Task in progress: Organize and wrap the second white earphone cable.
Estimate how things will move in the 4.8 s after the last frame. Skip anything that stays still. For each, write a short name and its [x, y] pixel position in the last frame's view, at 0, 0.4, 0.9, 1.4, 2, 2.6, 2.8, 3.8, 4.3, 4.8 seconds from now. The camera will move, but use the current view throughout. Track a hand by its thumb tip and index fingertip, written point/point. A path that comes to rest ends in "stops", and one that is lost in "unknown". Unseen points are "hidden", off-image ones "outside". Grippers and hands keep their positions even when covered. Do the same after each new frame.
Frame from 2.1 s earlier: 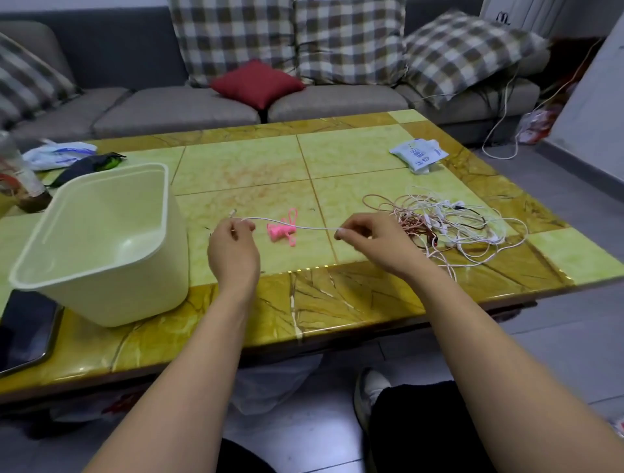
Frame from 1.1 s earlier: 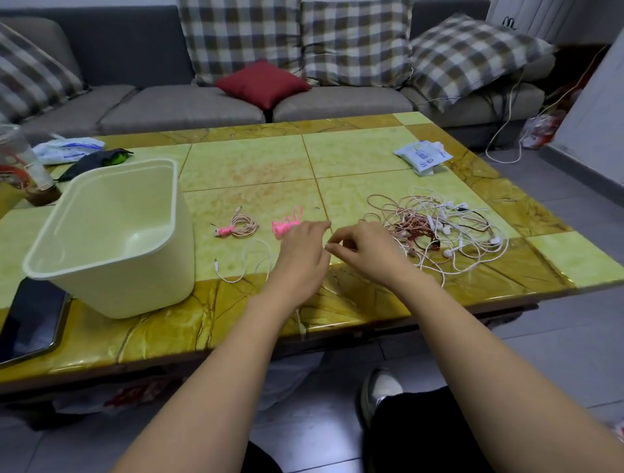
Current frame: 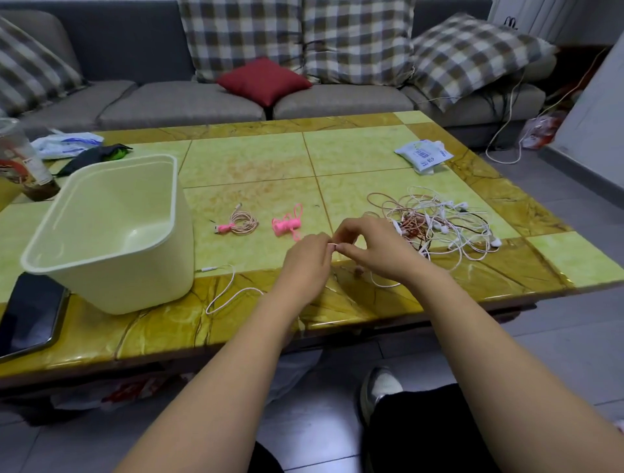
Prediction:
white earphones: [261, 291] [288, 212] [285, 210] [272, 272] [288, 231] [298, 215] [291, 226] [321, 220] [321, 236] [325, 231]
tangled pile of earphone cables: [437, 227] [419, 233] [436, 230] [436, 230] [441, 231] [420, 240] [423, 248] [404, 246] [425, 251] [425, 251]
left hand: [328, 240]/[333, 243] [265, 218]/[279, 216] [269, 208]/[284, 212] [328, 235]/[337, 211] [263, 236]/[265, 227] [283, 216]/[298, 218] [263, 223]/[274, 220] [305, 219]/[318, 225] [316, 220]/[328, 226] [308, 223]/[322, 225]
right hand: [335, 245]/[333, 242] [422, 203]/[408, 198] [331, 235]/[325, 242] [332, 234]/[329, 238] [351, 223]/[349, 227] [378, 191]/[379, 203] [359, 236]/[364, 247] [401, 201]/[395, 204] [353, 238]/[346, 218] [347, 228]/[351, 234]

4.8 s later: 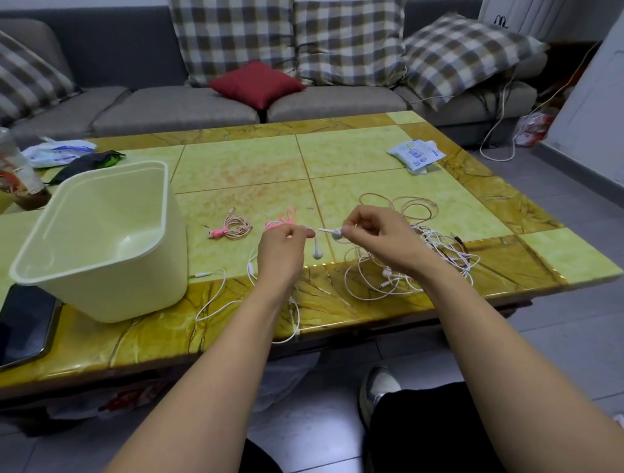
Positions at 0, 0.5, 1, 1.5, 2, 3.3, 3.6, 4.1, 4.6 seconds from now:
white earphones: [317, 234] [331, 247] [317, 246] [321, 244] [271, 277] [303, 283] [270, 276] [299, 294] [293, 292]
tangled pile of earphone cables: [417, 252] [415, 249] [403, 245] [427, 203] [425, 217] stops
left hand: [300, 226]/[315, 228] [316, 233]/[331, 238] [299, 228]/[315, 232] [315, 227]/[328, 233] [334, 235]/[342, 245] [298, 210]/[303, 216] [350, 290]/[313, 243] [305, 249]/[315, 263] [291, 233]/[287, 252]
right hand: [339, 231]/[343, 237] [351, 241]/[351, 248] [379, 276]/[403, 215] [425, 202]/[455, 180] [336, 250]/[325, 238] [337, 227]/[332, 240] [353, 207]/[350, 224] [364, 263]/[352, 246] [323, 239]/[330, 262]

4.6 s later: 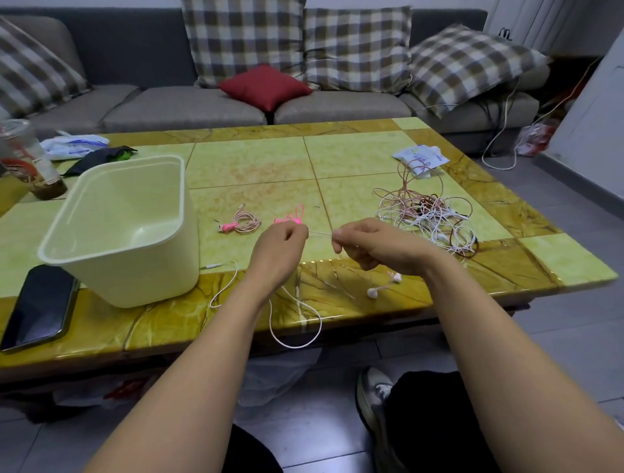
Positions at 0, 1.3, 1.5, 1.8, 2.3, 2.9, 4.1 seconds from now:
white earphones: [302, 283] [328, 263] [317, 268] [303, 277] [327, 268] [324, 249] [314, 218]
left hand: [301, 227]/[298, 245] [336, 226]/[343, 241] [335, 226]/[342, 240] [298, 204]/[301, 209] [306, 220]/[315, 231] [318, 208]/[326, 223] [253, 209]/[255, 215]
right hand: [332, 233]/[338, 255] [351, 216]/[346, 232] [355, 212]/[343, 194] [336, 220]/[331, 241] [324, 231]/[322, 245] [345, 212]/[340, 225] [390, 233]/[384, 232]

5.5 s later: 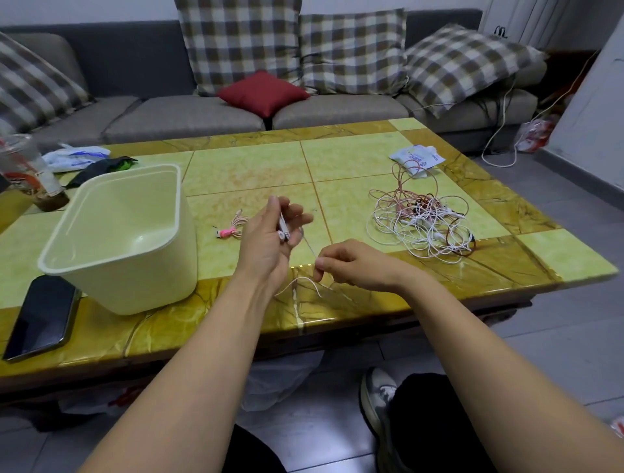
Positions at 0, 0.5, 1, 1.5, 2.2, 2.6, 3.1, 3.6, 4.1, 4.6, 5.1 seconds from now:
white earphones: [288, 232] [326, 239] [327, 265] [294, 241] [312, 233] [319, 242] [319, 234] [318, 225] [328, 227] [327, 260] [305, 264]
left hand: [277, 197]/[293, 203] [317, 202]/[321, 229] [328, 230]/[328, 257] [284, 212]/[305, 223] [297, 207]/[304, 226] [312, 213]/[320, 236] [315, 209]/[324, 235] [304, 205]/[313, 225] [304, 215]/[331, 239] [320, 235]/[332, 258] [299, 244]/[293, 259]
right hand: [317, 260]/[319, 278] [344, 215]/[342, 233] [343, 225]/[341, 239] [311, 269]/[309, 284] [331, 249]/[319, 252] [319, 235]/[308, 245] [324, 228]/[311, 216] [326, 222]/[325, 231] [340, 212]/[339, 228] [327, 236]/[325, 257] [305, 238]/[304, 258]

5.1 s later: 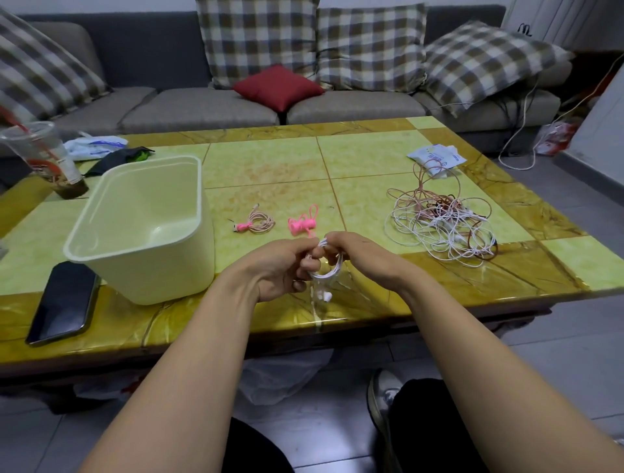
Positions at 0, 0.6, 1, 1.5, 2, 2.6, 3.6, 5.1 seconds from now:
white earphones: [327, 261] [282, 247] [276, 256] [285, 240] [295, 235] [299, 232] [294, 244] [298, 244]
bunch of pink cable ties: [302, 224] [302, 224] [306, 229] [320, 239] [330, 240] [331, 236] [360, 249] hidden
single pink cable tie: hidden hidden hidden hidden hidden [316, 227] [301, 228] [311, 236]
left hand: [321, 242]/[315, 256] [274, 233]/[274, 243] [268, 242]/[262, 246] [310, 230]/[293, 246] [320, 231]/[307, 246] [315, 229]/[310, 245] [297, 221]/[302, 234] [310, 228]/[307, 242]
right hand: [327, 235]/[326, 255] [293, 217]/[288, 214] [300, 228]/[302, 221] [306, 243]/[306, 233] [314, 242]/[316, 234] [315, 236]/[314, 229] [366, 243]/[362, 233] [309, 244]/[315, 235]

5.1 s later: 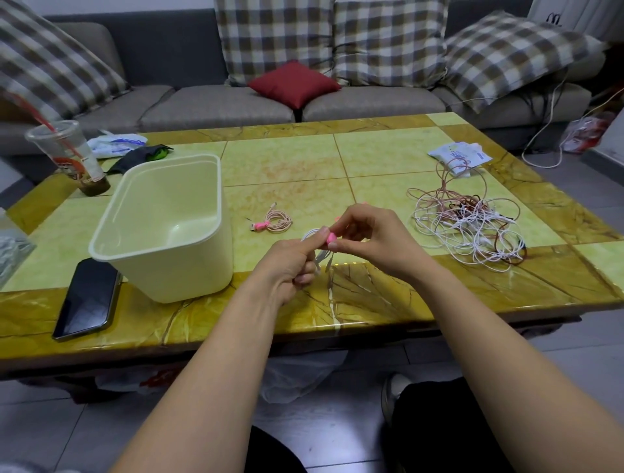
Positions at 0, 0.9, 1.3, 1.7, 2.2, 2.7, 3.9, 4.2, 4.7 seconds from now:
white earphones: [317, 246] [306, 235] [321, 239] [348, 250] [340, 249] [345, 252] [320, 218] [320, 219] [323, 223]
single pink cable tie: [331, 238] [327, 233] [330, 238] [334, 243] [339, 249] [350, 241] hidden hidden [341, 254]
left hand: [330, 229]/[327, 243] [322, 229]/[315, 234] [308, 220]/[326, 241] [340, 230]/[336, 254] [332, 225]/[328, 248] [337, 232]/[345, 251] [301, 202]/[312, 221] [301, 207]/[311, 223] [304, 215]/[313, 226]
right hand: [328, 245]/[335, 237] [346, 237]/[337, 231] [367, 214]/[365, 221] [348, 242]/[343, 243] [344, 246]/[343, 253] [354, 238]/[342, 247] [317, 225]/[317, 243] [323, 226]/[316, 227] [339, 212]/[319, 230]

